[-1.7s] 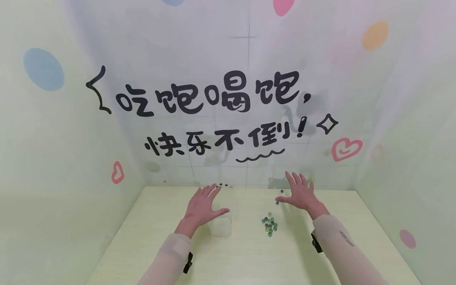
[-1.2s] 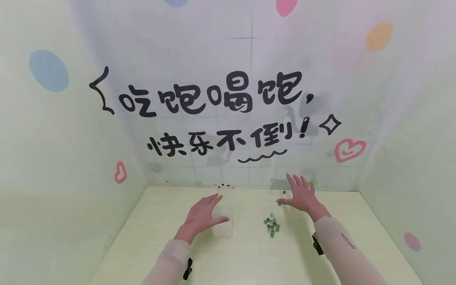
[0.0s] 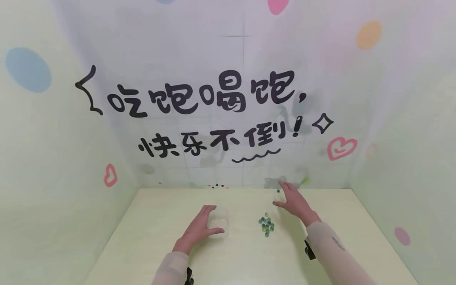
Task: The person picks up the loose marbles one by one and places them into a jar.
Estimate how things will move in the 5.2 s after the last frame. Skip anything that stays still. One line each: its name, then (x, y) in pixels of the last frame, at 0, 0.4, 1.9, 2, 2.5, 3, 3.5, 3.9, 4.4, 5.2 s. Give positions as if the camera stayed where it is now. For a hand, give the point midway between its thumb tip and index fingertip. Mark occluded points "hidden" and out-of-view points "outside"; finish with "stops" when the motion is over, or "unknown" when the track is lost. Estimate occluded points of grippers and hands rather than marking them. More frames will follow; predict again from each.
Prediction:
blue-green glass marble: (274, 203) (274, 203) (274, 203) (274, 203) (274, 202) (274, 201) (248, 208) (230, 216) (231, 221) (228, 230)
right hand: (271, 192) (269, 198) (269, 199) (269, 199) (267, 202) (269, 203) (241, 207) (224, 217) (224, 219) (239, 210)

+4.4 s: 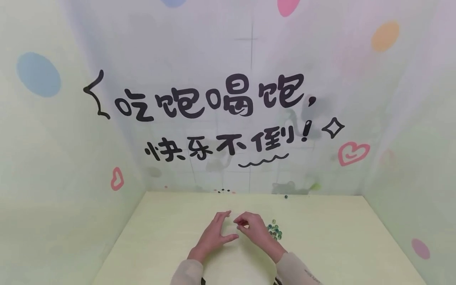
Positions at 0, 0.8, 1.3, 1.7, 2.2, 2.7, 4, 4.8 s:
blue-green glass marble: (237, 227) (234, 237) (232, 243) stops
right hand: (230, 225) (246, 216) (255, 212) (263, 211) (271, 209) (277, 205) (280, 196) (281, 196)

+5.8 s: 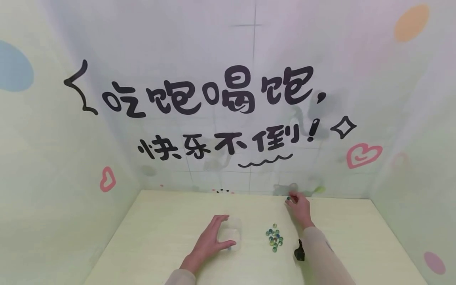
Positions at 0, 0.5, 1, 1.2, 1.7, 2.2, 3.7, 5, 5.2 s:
dark teal glass marble: (289, 199) (288, 199) (288, 198) (288, 198) (288, 197) (284, 198) (249, 225) (242, 237) (242, 239)
right hand: (282, 197) (281, 198) (281, 199) (281, 199) (282, 195) (277, 197) (242, 224) (234, 235) (235, 236)

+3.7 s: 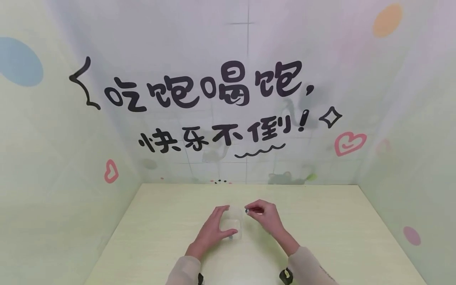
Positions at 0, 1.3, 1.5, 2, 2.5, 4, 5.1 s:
dark teal glass marble: (247, 210) (240, 221) (240, 222) (232, 237) stops
right hand: (239, 210) (233, 220) (233, 221) (236, 221) (244, 219) (263, 228) (261, 234)

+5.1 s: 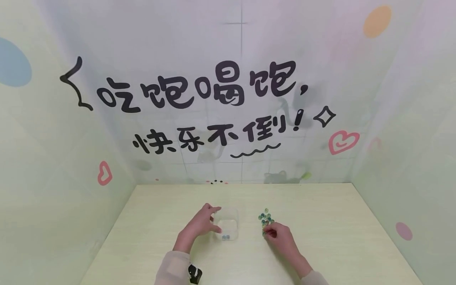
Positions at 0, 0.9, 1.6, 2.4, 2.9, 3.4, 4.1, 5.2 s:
green glass marble: (264, 232) (262, 231) (253, 227) (242, 223) (238, 225) (237, 225) (224, 228) hidden
right hand: (258, 234) (256, 232) (246, 227) (234, 223) (231, 223) (230, 223) (236, 224) (263, 219)

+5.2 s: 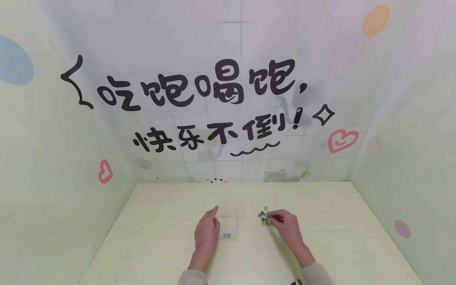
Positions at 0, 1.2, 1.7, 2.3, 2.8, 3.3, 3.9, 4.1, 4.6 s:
green glass marble: (272, 223) (272, 223) (272, 223) (271, 222) (271, 222) (270, 221) (265, 220) (261, 221) (252, 220)
right hand: (263, 217) (267, 222) (265, 223) (264, 224) (264, 222) (264, 220) (258, 220) (255, 220) (244, 220)

